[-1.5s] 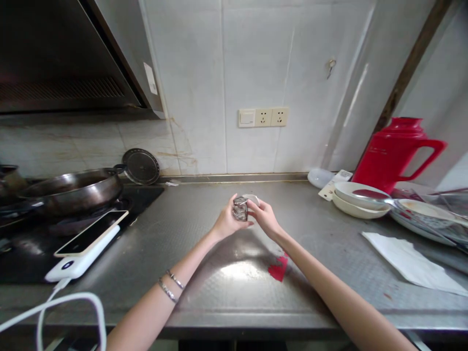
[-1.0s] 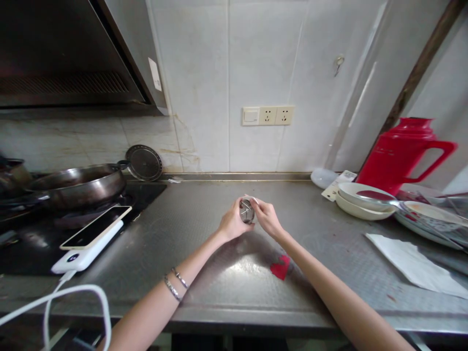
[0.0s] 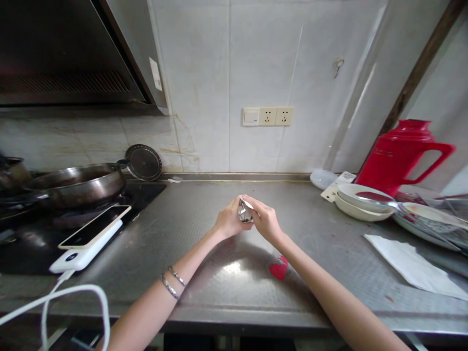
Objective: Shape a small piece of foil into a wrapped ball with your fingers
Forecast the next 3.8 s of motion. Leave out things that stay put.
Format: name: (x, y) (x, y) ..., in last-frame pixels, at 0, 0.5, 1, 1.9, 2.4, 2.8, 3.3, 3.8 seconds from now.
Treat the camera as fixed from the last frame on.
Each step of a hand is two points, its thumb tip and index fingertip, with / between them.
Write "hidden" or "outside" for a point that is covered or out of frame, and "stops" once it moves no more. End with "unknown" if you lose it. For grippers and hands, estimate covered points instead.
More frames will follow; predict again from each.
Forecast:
small shiny silvery cup-like piece: (245, 212) (247, 209) (243, 207) (244, 208) (240, 205) stops
small white tissue: (247, 204) (250, 201) (250, 199) (254, 193) (242, 207) (241, 213) (250, 197) (244, 200)
right hand: (252, 207)/(241, 199) (256, 206)/(244, 196) (254, 202)/(247, 198) (259, 195)/(253, 194) (248, 213)/(235, 204) (248, 214)/(235, 211) (255, 202)/(246, 195) (239, 222)/(241, 195)

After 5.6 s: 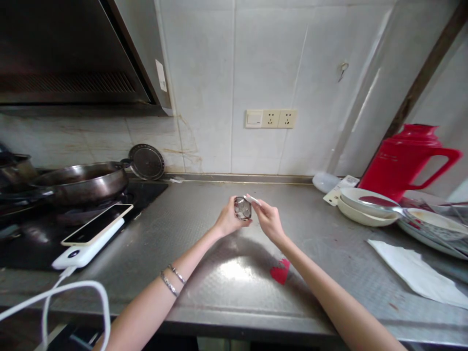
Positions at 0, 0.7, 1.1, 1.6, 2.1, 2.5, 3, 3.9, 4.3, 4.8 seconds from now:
small white tissue: (250, 199) (241, 202) (238, 208) (247, 198) (238, 209) (249, 199) (235, 212) (246, 206) (253, 195) (246, 195)
left hand: (251, 222)/(242, 201) (248, 225)/(247, 203) (246, 222)/(241, 199) (257, 227)/(249, 203) (251, 216)/(242, 204) (252, 220)/(244, 204) (245, 214)/(237, 202) (254, 210)/(246, 206) (257, 216)/(251, 210) (249, 207)/(252, 210)
right hand: (253, 204)/(246, 197) (249, 208)/(237, 201) (248, 213)/(235, 208) (254, 204)/(244, 196) (250, 214)/(235, 207) (257, 204)/(247, 196) (247, 218)/(234, 214) (253, 209)/(245, 207) (261, 198)/(254, 197) (242, 220)/(245, 193)

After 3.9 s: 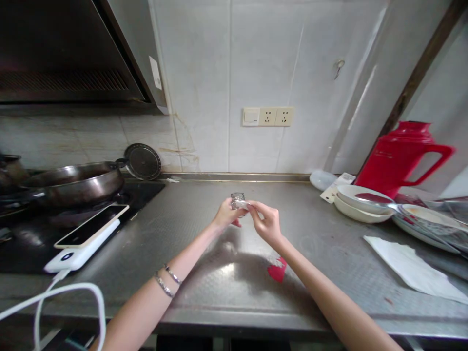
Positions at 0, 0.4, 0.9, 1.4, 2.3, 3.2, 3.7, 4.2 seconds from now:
small shiny silvery cup-like piece: (238, 201) (242, 204) (240, 204) (242, 204) (244, 209) (242, 211) (240, 204) (238, 203)
small white tissue: (243, 205) (250, 193) (243, 194) (245, 193) (241, 198) (235, 201) (249, 197) (240, 203)
left hand: (250, 209)/(243, 205) (254, 215)/(248, 209) (246, 205)/(249, 209) (254, 220)/(242, 194) (253, 222)/(242, 198) (254, 219)/(248, 202) (252, 218)/(237, 196) (253, 213)/(240, 200)
right hand: (249, 207)/(242, 206) (257, 196)/(251, 196) (239, 219)/(242, 192) (243, 208)/(241, 193) (251, 204)/(241, 197) (246, 210)/(235, 201) (254, 204)/(245, 197) (249, 208)/(240, 200)

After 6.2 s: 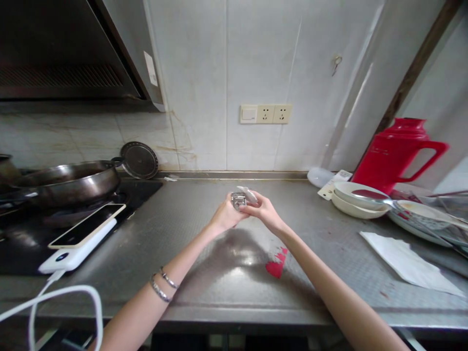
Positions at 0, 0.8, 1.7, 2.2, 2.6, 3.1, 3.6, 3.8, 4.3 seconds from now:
small white tissue: (247, 193) (250, 191) (248, 187) (235, 198) (237, 197) (237, 195) (237, 197) (238, 196) (231, 206)
right hand: (240, 207)/(239, 193) (253, 193)/(249, 200) (256, 196)/(248, 189) (246, 206)/(235, 199) (252, 202)/(240, 196) (248, 205)/(236, 198) (251, 207)/(238, 198) (249, 206)/(237, 198) (244, 212)/(231, 209)

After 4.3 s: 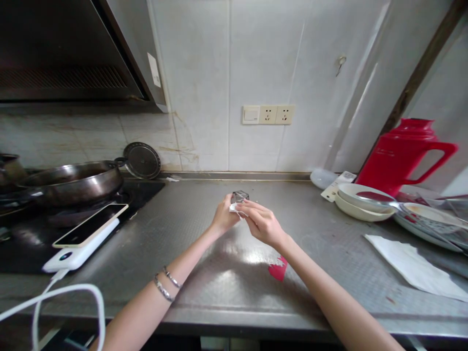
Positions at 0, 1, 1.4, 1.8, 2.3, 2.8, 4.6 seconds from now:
small white tissue: (234, 208) (256, 188) (244, 188) (249, 190) (249, 192) (248, 193) (253, 194)
left hand: (244, 212)/(240, 201) (256, 214)/(246, 203) (252, 206)/(249, 202) (251, 217)/(246, 193) (250, 218)/(239, 191) (251, 225)/(245, 195) unknown
right hand: (246, 214)/(234, 210) (263, 190)/(257, 191) (246, 217)/(242, 188) (242, 213)/(244, 189) (247, 201)/(241, 191) (255, 197)/(247, 196) (261, 196)/(254, 199)

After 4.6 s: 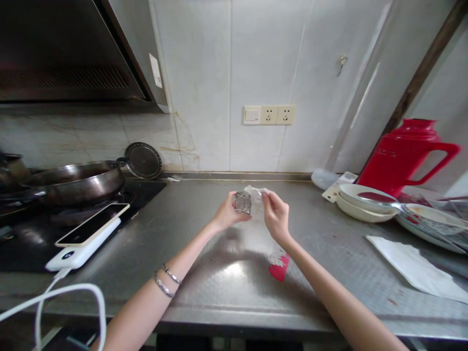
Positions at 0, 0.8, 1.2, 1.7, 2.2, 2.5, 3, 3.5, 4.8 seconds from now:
small white tissue: (254, 194) (261, 190) (238, 201) (248, 196) (234, 209) (248, 199) (247, 195) (263, 189) (253, 190)
right hand: (262, 196)/(255, 199) (267, 192)/(260, 195) (250, 211)/(238, 205) (256, 205)/(245, 197) (246, 218)/(232, 216) (261, 204)/(251, 197) (258, 204)/(248, 196) (270, 192)/(264, 193) (257, 194)/(250, 190)

